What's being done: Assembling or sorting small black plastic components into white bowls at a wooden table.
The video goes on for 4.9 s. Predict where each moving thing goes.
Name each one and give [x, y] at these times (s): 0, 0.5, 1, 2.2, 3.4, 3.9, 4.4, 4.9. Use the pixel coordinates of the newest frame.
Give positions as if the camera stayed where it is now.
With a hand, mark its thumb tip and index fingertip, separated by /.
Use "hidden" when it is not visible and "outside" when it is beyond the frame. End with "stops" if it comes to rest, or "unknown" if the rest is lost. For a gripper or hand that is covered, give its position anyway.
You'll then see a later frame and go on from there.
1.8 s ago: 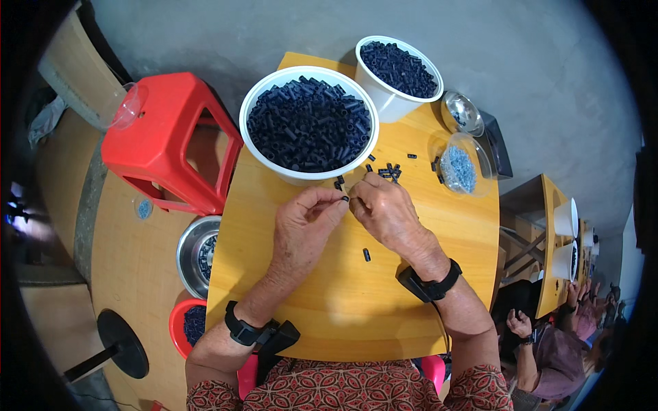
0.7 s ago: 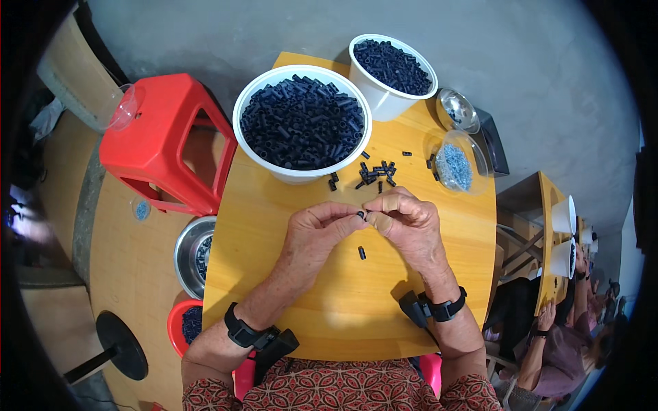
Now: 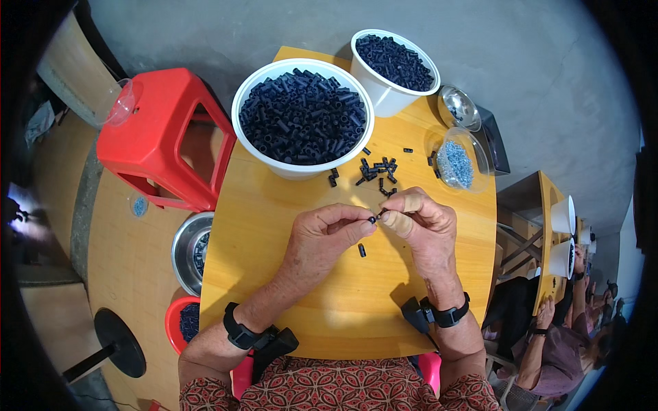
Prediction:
short black plastic tube: [372, 219] [371, 219] [374, 219] [325, 195] hidden hidden hidden hidden
short black plastic tube: hidden hidden hidden hidden [397, 198] [383, 220] [379, 221] [369, 207]
left hand: [369, 226]/[371, 218] [365, 226]/[369, 219] [369, 226]/[374, 224] [322, 203]/[328, 194] [360, 218]/[363, 215] [376, 223]/[375, 213] [374, 225]/[375, 220] [365, 210]/[366, 205]
right hand: [383, 220]/[387, 210] [378, 227]/[380, 213] [376, 237]/[384, 206] [415, 213]/[426, 210] [397, 205]/[394, 189] [393, 227]/[395, 219] [388, 232]/[389, 219] [406, 221]/[411, 201]

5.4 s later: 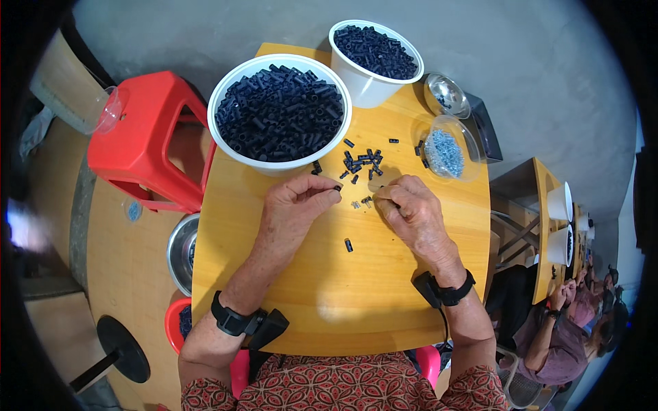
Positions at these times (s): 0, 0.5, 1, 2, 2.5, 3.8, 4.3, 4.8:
short black plastic tube: [337, 188] [353, 201] [360, 207] [359, 208] [344, 194] [338, 188] [349, 193] [353, 198]
thin black plastic pin: hidden hidden hidden hidden hidden [361, 167] [357, 193] [361, 197]
left hand: [336, 196]/[335, 186] [351, 209]/[353, 198] [357, 213]/[359, 206] [356, 217]/[357, 207] [343, 201]/[343, 196] [338, 193]/[338, 187] [345, 199]/[346, 188] [351, 204]/[352, 193]
right hand: [387, 204]/[385, 196] [386, 205]/[388, 201] [375, 213]/[374, 202] [368, 224]/[369, 212] [410, 197]/[410, 186] [369, 174]/[366, 165] [362, 200]/[361, 189] [363, 201]/[365, 196]

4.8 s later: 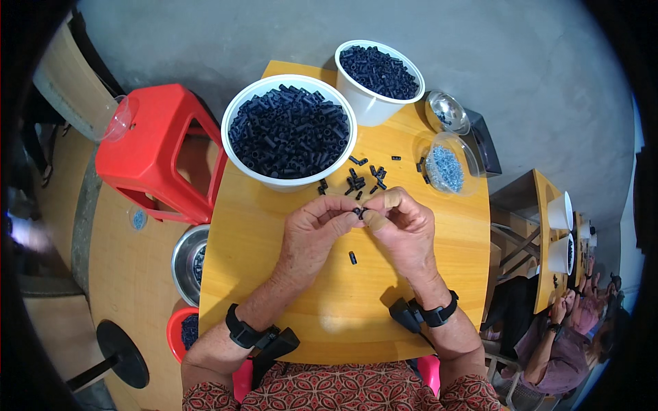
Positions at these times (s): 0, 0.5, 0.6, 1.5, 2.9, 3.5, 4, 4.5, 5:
left hand: [355, 218]/[356, 207] [358, 219]/[361, 208] [359, 221]/[361, 210] [356, 218]/[361, 211] [361, 222]/[365, 217] [357, 228]/[362, 224] [358, 229]/[362, 223] [358, 223]/[365, 220] [360, 225]/[368, 224]
right hand: [366, 215]/[368, 210] [378, 211]/[378, 200] [379, 211]/[379, 200] [367, 231]/[372, 212] [370, 232]/[377, 214] [367, 235]/[377, 224] [370, 231]/[368, 223] [371, 232]/[379, 207] [370, 234]/[382, 225]

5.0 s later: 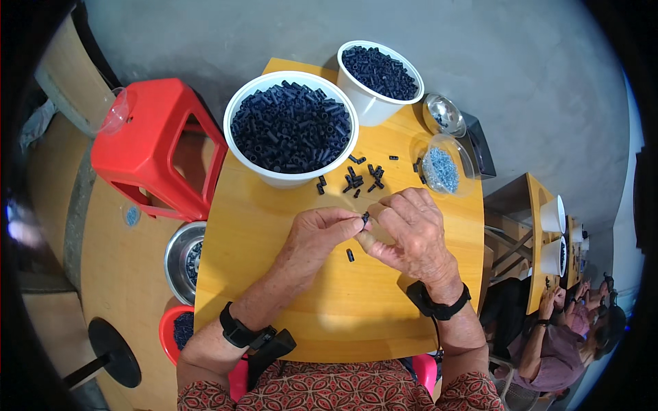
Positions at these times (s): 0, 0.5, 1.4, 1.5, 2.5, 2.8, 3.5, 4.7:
left hand: [360, 223]/[368, 222] [364, 231]/[370, 232] [353, 236]/[353, 235] [353, 234]/[353, 233] [174, 231]/[177, 214] [332, 225]/[340, 216] [337, 197]/[343, 193] [333, 193]/[338, 190]
right hand: [370, 232]/[381, 223] [373, 231]/[390, 232] [363, 239]/[377, 240] [362, 241]/[376, 241] [419, 233]/[426, 232] [420, 203]/[433, 211] [402, 172]/[404, 174] [397, 169]/[401, 168]

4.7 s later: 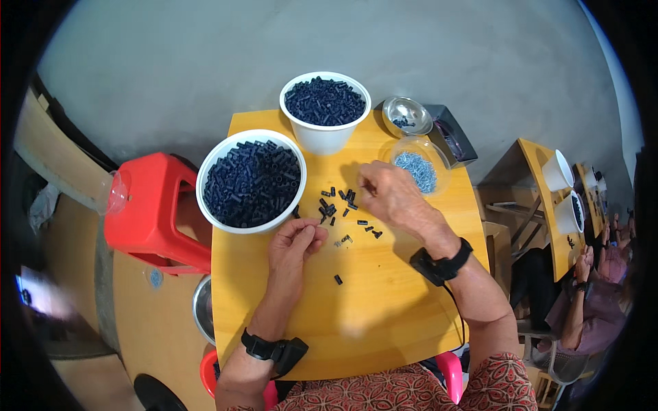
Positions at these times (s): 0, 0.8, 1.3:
right hand: [364, 188]/[368, 185] [381, 185]/[379, 181] [357, 198]/[356, 192]

